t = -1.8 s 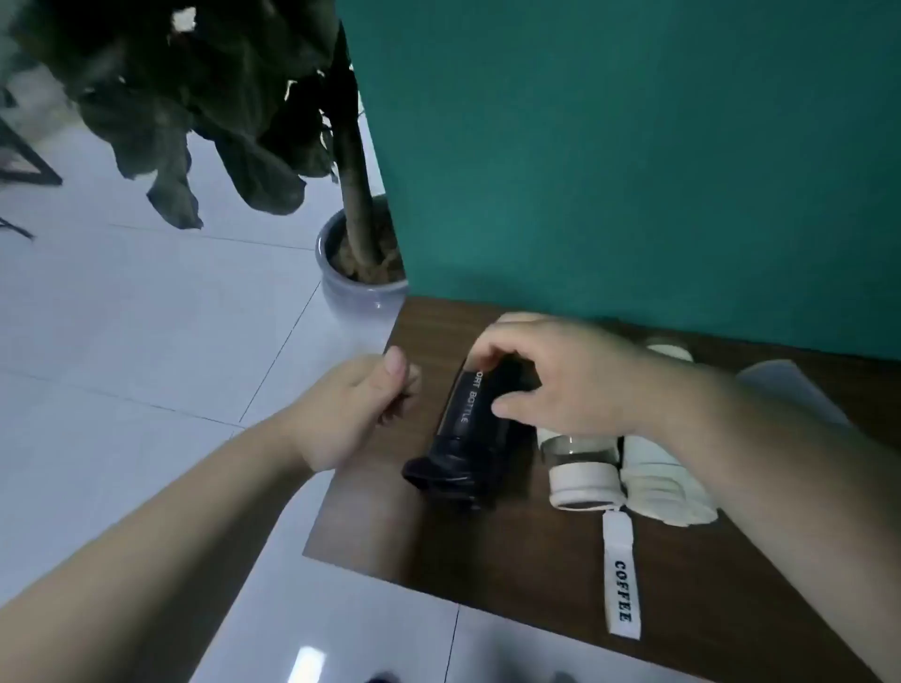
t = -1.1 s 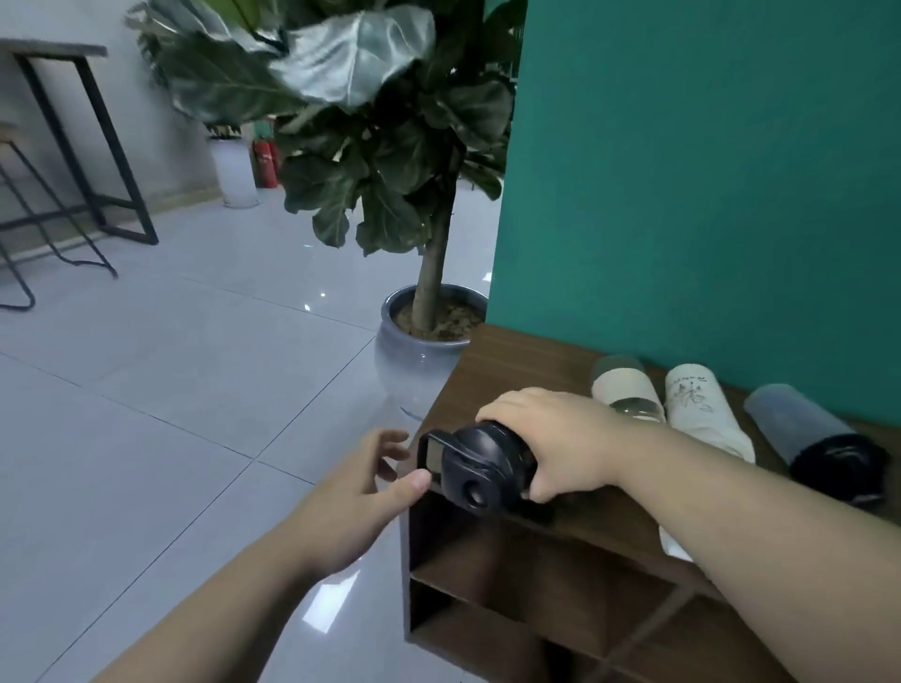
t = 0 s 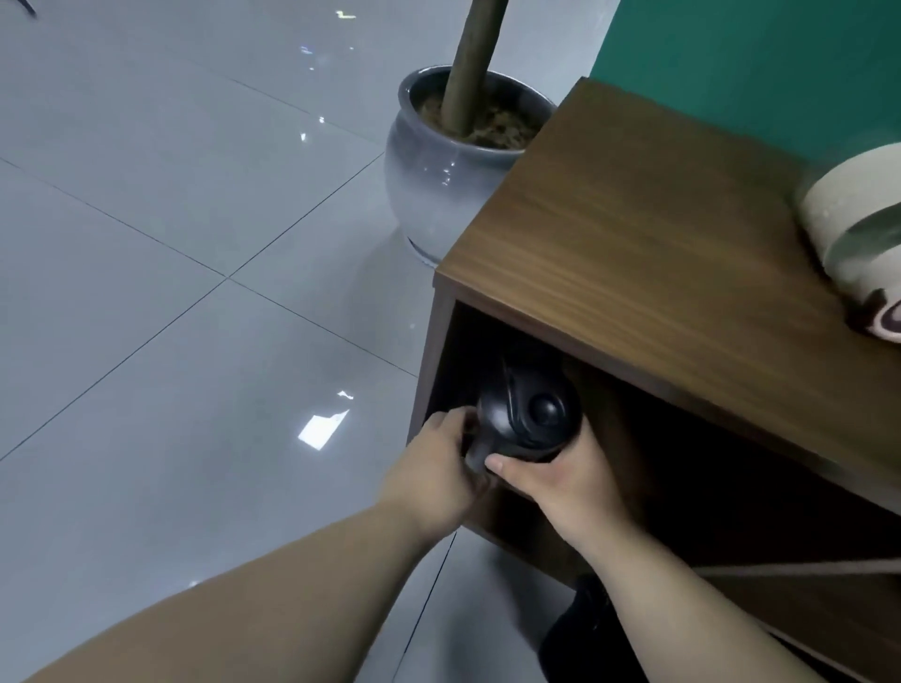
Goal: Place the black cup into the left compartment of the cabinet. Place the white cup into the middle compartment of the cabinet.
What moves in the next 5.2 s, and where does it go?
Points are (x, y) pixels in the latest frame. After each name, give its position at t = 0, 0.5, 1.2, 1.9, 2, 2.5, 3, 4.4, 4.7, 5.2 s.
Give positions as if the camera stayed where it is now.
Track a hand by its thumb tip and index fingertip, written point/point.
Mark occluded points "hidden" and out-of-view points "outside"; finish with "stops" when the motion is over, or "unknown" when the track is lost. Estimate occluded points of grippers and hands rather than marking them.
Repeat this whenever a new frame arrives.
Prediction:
glass cup with white sleeve and pinkish lid: (862, 239) (862, 239) (862, 239) (862, 239) (862, 239) (862, 239) outside (647, 495) (646, 482) (648, 480)
left hand: (499, 469)/(486, 428) (487, 455)/(475, 416) (461, 445)/(460, 418) (486, 527)/(465, 464) (516, 541)/(494, 480) (664, 516)/(655, 497) (668, 489)/(669, 502) (631, 574)/(607, 505) (627, 507)/(602, 470) (618, 515)/(597, 452)
right hand: (488, 474)/(524, 409) (478, 458)/(525, 406) (468, 439)/(543, 418) (570, 507)/(609, 440) (645, 552)/(652, 476) outside (881, 238)/outside (645, 529)/(707, 455) (656, 512)/(686, 458) (654, 503)/(690, 448)

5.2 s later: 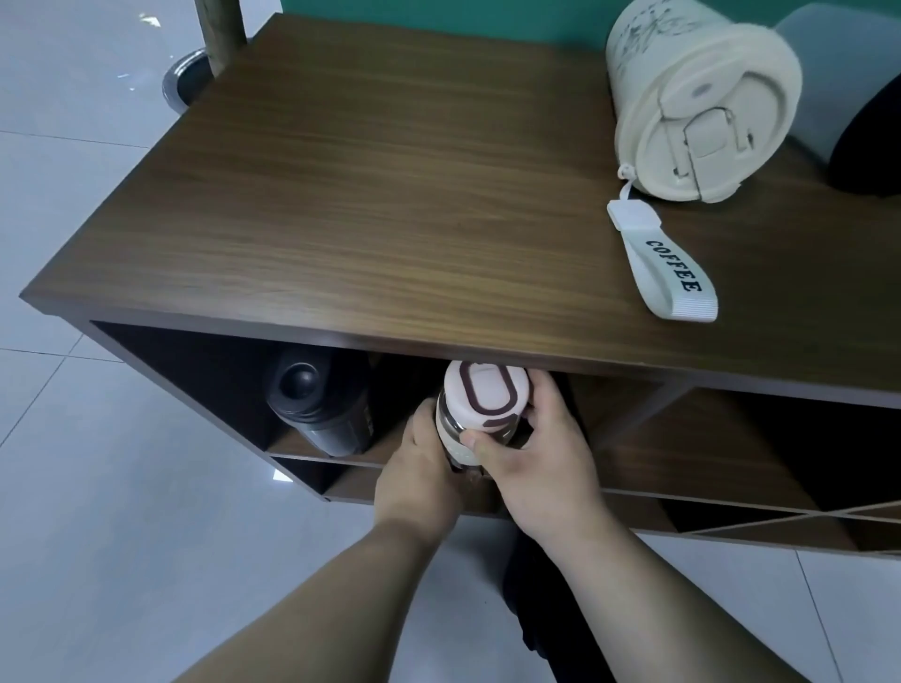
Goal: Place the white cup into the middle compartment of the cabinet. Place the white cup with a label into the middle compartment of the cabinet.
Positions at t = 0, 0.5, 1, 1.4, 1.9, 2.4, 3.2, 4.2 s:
white tumbler with COFFEE strap: (697, 92) (697, 92) (697, 92) (697, 92) (484, 15) (532, 35) (897, 598) (677, 425)
left hand: (473, 453)/(442, 400) (464, 459)/(427, 394) (488, 488)/(437, 382) (478, 464)/(447, 411) (467, 442)/(454, 447) (482, 434)/(472, 452) outside/(712, 511) (672, 486)/(622, 452)
right hand: (463, 437)/(494, 368) (453, 434)/(498, 361) (463, 473)/(530, 366) (575, 509)/(572, 454) (372, 75)/outside (470, 111)/outside outside (700, 463)/(713, 380)

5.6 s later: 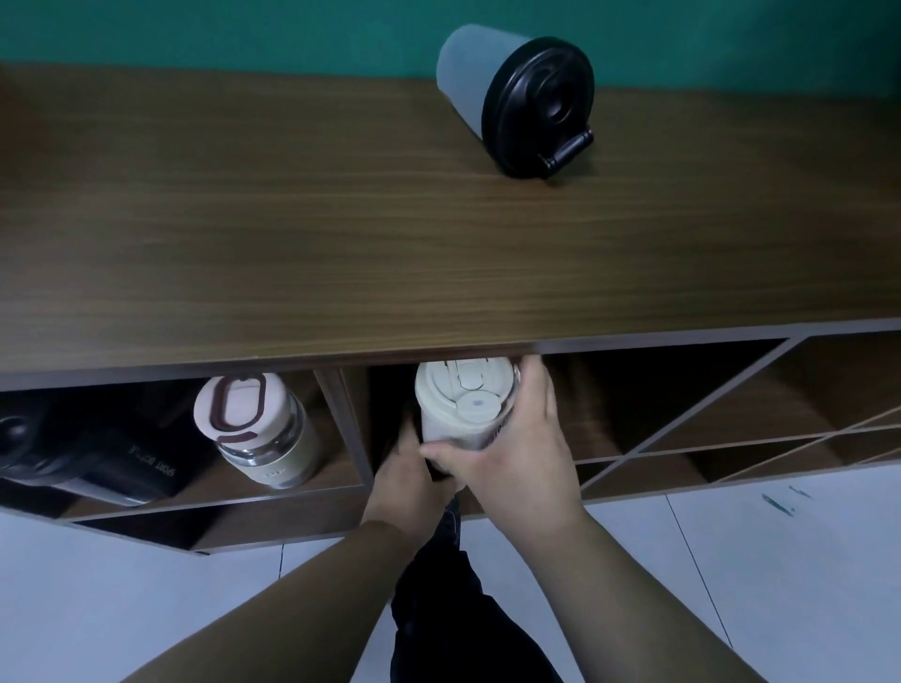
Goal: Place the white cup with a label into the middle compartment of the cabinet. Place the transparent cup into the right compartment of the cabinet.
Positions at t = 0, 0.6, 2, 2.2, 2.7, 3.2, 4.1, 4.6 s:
translucent shaker with black lid: (515, 99) (515, 99) (678, 504) (653, 515) (573, 415) (558, 413) (565, 412) (567, 410)
left hand: (465, 472)/(431, 413) (425, 500)/(418, 460) (527, 640)/(498, 504) (600, 644)/(610, 490) (599, 473)/(568, 414) (566, 465)/(527, 421) (569, 455)/(528, 416) (581, 450)/(546, 411)
right hand: (419, 455)/(506, 346) (559, 406)/(538, 357) (873, 607)/(730, 356) (766, 616)/(658, 417) (578, 449)/(630, 345) (573, 440)/(588, 350) (575, 432)/(604, 348) (571, 420)/(615, 355)

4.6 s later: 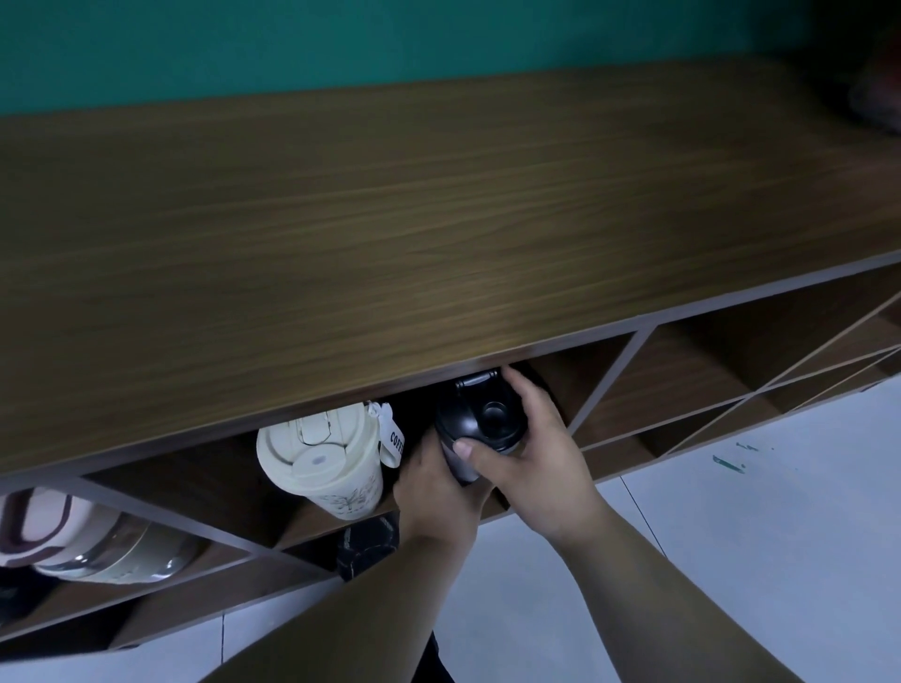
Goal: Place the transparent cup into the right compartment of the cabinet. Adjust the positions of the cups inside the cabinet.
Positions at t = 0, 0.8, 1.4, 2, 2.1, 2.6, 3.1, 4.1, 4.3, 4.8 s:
glass cup with white sleeve and pinkish lid: (87, 537) (87, 537) (87, 537) (87, 537) (87, 537) (87, 537) (87, 537) (112, 513) (111, 514) (78, 522)
white tumbler with COFFEE strap: (325, 459) (325, 459) (323, 456) (331, 450) (330, 450) (344, 456) stops
translucent shaker with black lid: (479, 423) (484, 424) (505, 422) stops
left hand: (493, 466)/(454, 428) (489, 485)/(468, 436) (375, 517)/(328, 467) (353, 506)/(331, 456) (355, 505)/(331, 451) (349, 575)/(328, 510) (127, 664)/(133, 621) (130, 577)/(120, 503) (130, 573)/(117, 503) (82, 612)/(99, 520)
right hand: (458, 445)/(502, 362) (443, 489)/(527, 374) (240, 503)/(319, 398) (269, 472)/(332, 410) (269, 473)/(329, 402) (261, 552)/(336, 406) outside/(14, 547) (23, 571)/(65, 486) (17, 572)/(64, 485) outside/(28, 479)

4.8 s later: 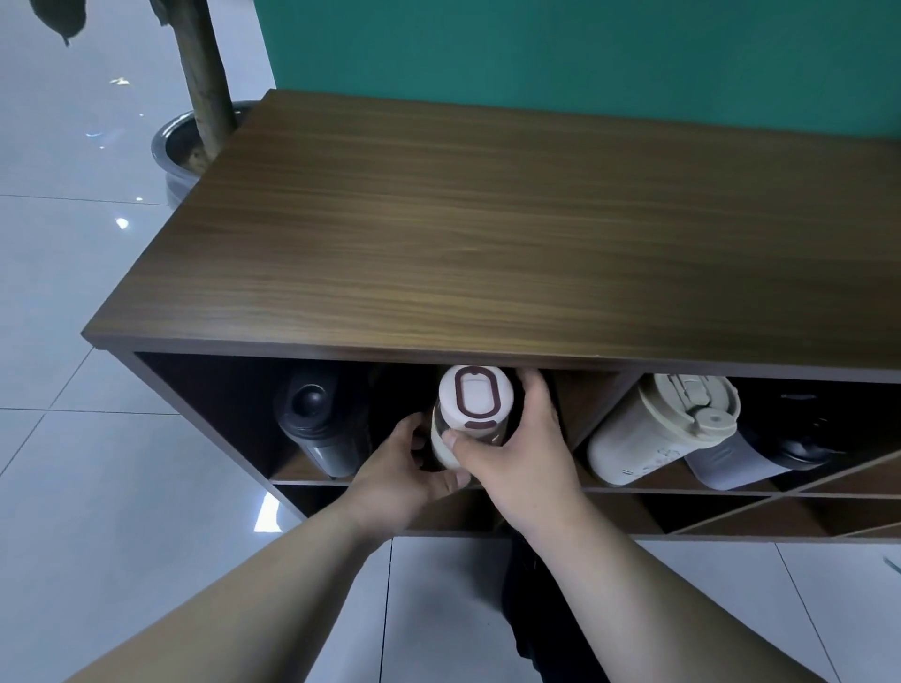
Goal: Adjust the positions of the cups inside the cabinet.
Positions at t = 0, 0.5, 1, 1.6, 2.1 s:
left hand: (472, 480)/(435, 420) (348, 506)/(334, 488) (337, 453)/(319, 423) (344, 455)/(322, 426) (346, 460)/(306, 437)
right hand: (444, 442)/(487, 372) (301, 457)/(374, 350) (293, 438)/(357, 357) (301, 439)/(358, 357) (308, 448)/(378, 362)

